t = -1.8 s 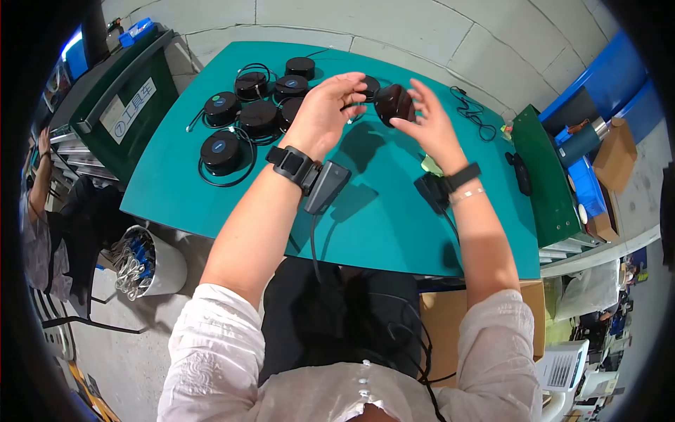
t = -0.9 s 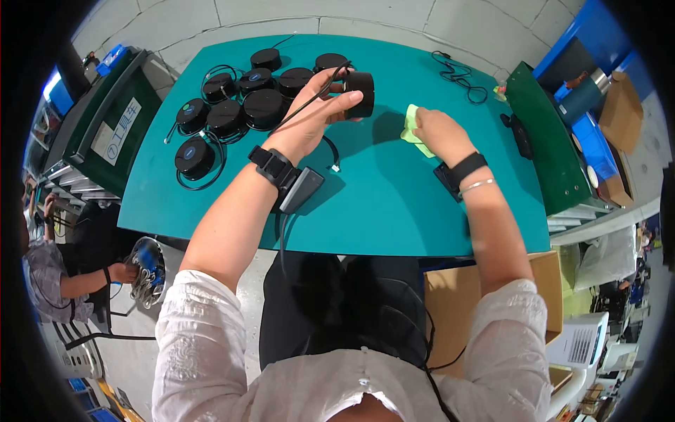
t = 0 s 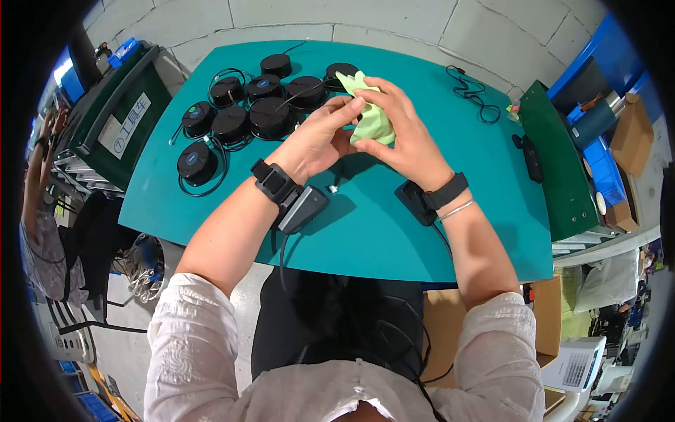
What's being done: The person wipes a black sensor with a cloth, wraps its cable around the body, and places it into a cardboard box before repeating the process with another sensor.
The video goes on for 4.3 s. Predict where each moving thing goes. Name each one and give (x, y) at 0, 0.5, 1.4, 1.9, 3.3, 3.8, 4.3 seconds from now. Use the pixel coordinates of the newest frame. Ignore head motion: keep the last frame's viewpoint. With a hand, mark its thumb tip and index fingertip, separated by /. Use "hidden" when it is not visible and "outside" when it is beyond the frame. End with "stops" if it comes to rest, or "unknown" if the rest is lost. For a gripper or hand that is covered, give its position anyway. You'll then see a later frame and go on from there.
black round sensor with cable: (361, 114) (357, 111) (366, 93) (366, 102) (352, 93) (384, 122) (344, 76)
light green cloth: (370, 114) (369, 102) (387, 122) (382, 100) (362, 67) (375, 89) (349, 93)
left hand: (357, 96)/(367, 98) (349, 95)/(368, 99) (372, 122)/(354, 71) (365, 130)/(356, 68) (348, 91)/(358, 80) (372, 139)/(371, 84) (322, 78)/(344, 81)
right hand: (361, 137)/(360, 102) (388, 132)/(366, 111) (384, 118)/(376, 106) (402, 105)/(379, 85) (368, 148)/(367, 81) (381, 117)/(383, 99) (366, 141)/(346, 121)

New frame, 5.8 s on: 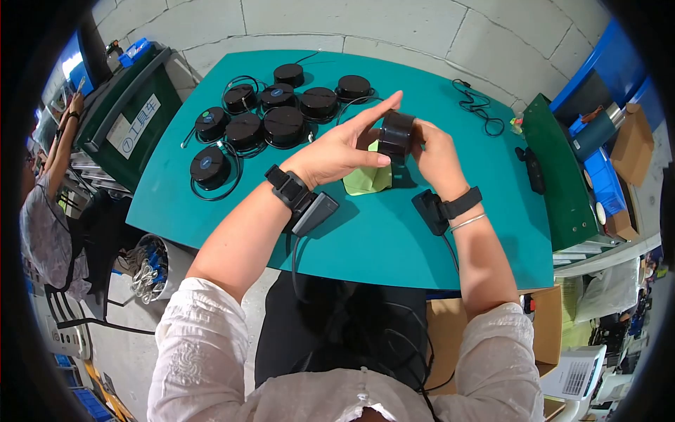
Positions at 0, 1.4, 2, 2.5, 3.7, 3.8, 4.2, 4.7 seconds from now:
black round sensor with cable: (395, 135) (338, 88) (333, 102) (348, 100) (385, 147) (378, 149) (359, 100) (373, 109)
left hand: (391, 168)/(397, 95) (305, 69)/(346, 78) (312, 77)/(357, 96) (324, 76)/(355, 95) (378, 151)/(388, 122) (377, 172)/(392, 119) (373, 116)/(353, 84) (351, 91)/(373, 102)
right hand: (411, 143)/(401, 129) (406, 128)/(407, 136) (438, 107)/(430, 115) (469, 103)/(469, 100) (393, 157)/(392, 117) (408, 143)/(407, 121) (389, 137)/(381, 142) (380, 152)/(378, 152)

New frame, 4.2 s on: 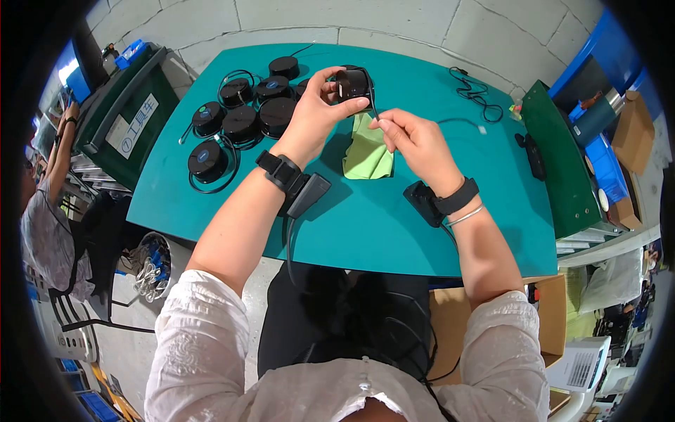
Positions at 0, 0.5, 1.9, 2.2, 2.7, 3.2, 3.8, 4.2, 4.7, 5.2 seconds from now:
black round sensor with cable: (352, 87) (366, 95) (376, 118) (378, 132) (351, 90) (356, 108) (352, 141) (352, 157) (387, 107) (367, 136)
left hand: (367, 101)/(346, 72) (343, 78)/(366, 88) (374, 127)/(378, 93) (378, 157)/(394, 96) (361, 96)/(339, 69) (337, 86)/(368, 94) (348, 106)/(360, 123) (356, 119)/(369, 143) (384, 112)/(386, 101) (347, 114)/(378, 119)
right hand: (383, 122)/(375, 128) (374, 137)/(373, 138) (415, 107)/(398, 75) (422, 117)/(418, 104) (371, 127)/(365, 153) (374, 147)/(391, 151) (375, 170)/(387, 155) (364, 187)/(350, 122) (375, 133)/(410, 98) (358, 173)/(364, 103)

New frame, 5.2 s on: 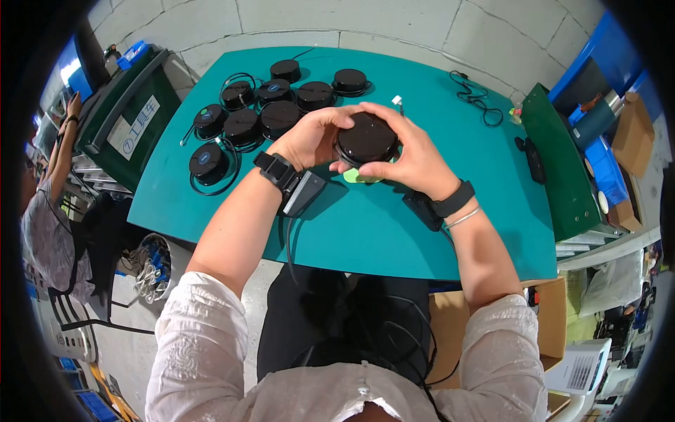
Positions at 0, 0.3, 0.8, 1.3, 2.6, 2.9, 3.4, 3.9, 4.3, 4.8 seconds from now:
black round sensor with cable: (367, 139) (384, 119) (363, 100) (355, 97) (375, 125) (372, 124) (360, 103) (361, 102) (376, 126) (402, 123)
left hand: (348, 117)/(379, 122) (384, 122)/(389, 107) (362, 108)/(366, 84) (357, 102)/(354, 84) (366, 122)/(381, 107) (362, 121)/(377, 104) (353, 101)/(364, 92) (354, 100)/(366, 91) (378, 146)/(381, 106) (376, 153)/(382, 86)
right hand: (359, 176)/(365, 107) (371, 145)/(396, 91) (409, 104)/(429, 69) (384, 138)/(368, 114) (394, 112)/(409, 126) (392, 117)/(407, 128) (403, 115)/(394, 105) (406, 112)/(397, 105) (399, 116)/(387, 120) (384, 138)/(409, 93)

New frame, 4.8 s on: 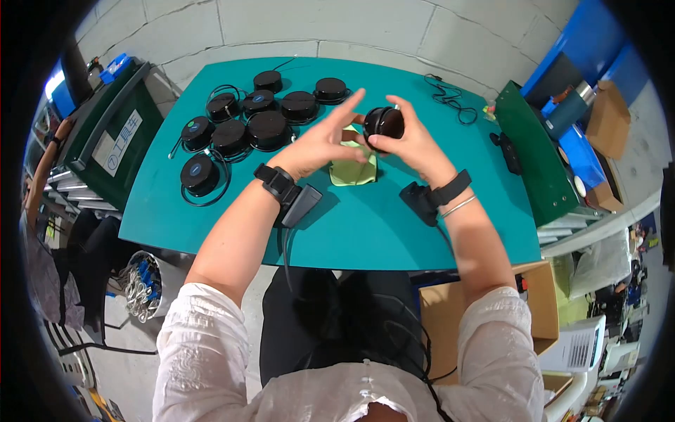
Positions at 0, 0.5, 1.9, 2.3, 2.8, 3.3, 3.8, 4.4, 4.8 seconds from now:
black round sensor with cable: (384, 128) (542, 291) (500, 309) (496, 307) hidden hidden hidden hidden hidden
black round sensor with blue label and cable: (200, 175) (200, 175) (200, 175) (200, 175) (200, 175) (204, 172) (361, 95) (377, 123) (333, 105)
left hand: (362, 156)/(364, 94) (357, 134)/(366, 118) (321, 124)/(318, 115) (334, 129)/(339, 124) (334, 123)/(338, 111) (215, 188)/(196, 156) (366, 124)/(365, 60) (345, 102)/(377, 116) (305, 94)/(334, 89)
right hand: (369, 142)/(388, 99) (534, 294)/(555, 273) (495, 306)/(495, 311) (492, 310)/(495, 306) (519, 304)/(519, 297) (439, 202)/(433, 184) (395, 101)/(370, 85) (395, 128)/(377, 116) (363, 109)/(369, 96)

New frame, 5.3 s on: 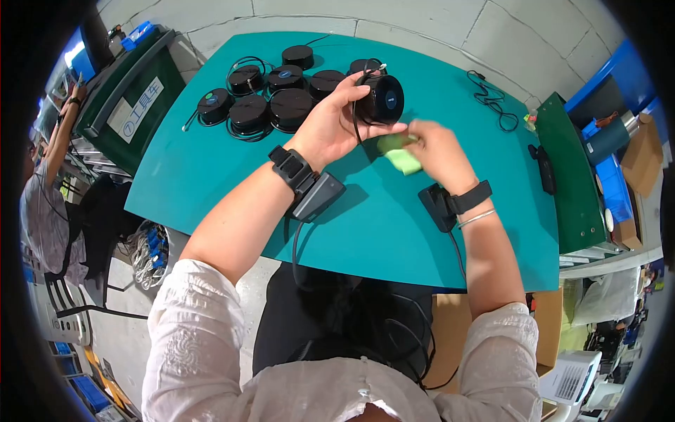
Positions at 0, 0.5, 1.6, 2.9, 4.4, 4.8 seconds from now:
light green cloth: (401, 152) (405, 96) (414, 109) (423, 117) (435, 146) (435, 146)
black round sensor with blue label and cable: (381, 99) (390, 110) (401, 112) (404, 101) (397, 106) (411, 126)
left hand: (364, 85)/(382, 74) (384, 97)/(389, 83) (401, 126)/(393, 81) (396, 116)/(394, 74) (384, 108)/(385, 73) (401, 139)/(408, 91)
right hand: (400, 152)/(398, 140) (399, 127)/(408, 82) (410, 131)/(418, 94) (433, 104)/(416, 94) (443, 105)/(440, 86) (446, 108)/(444, 86)

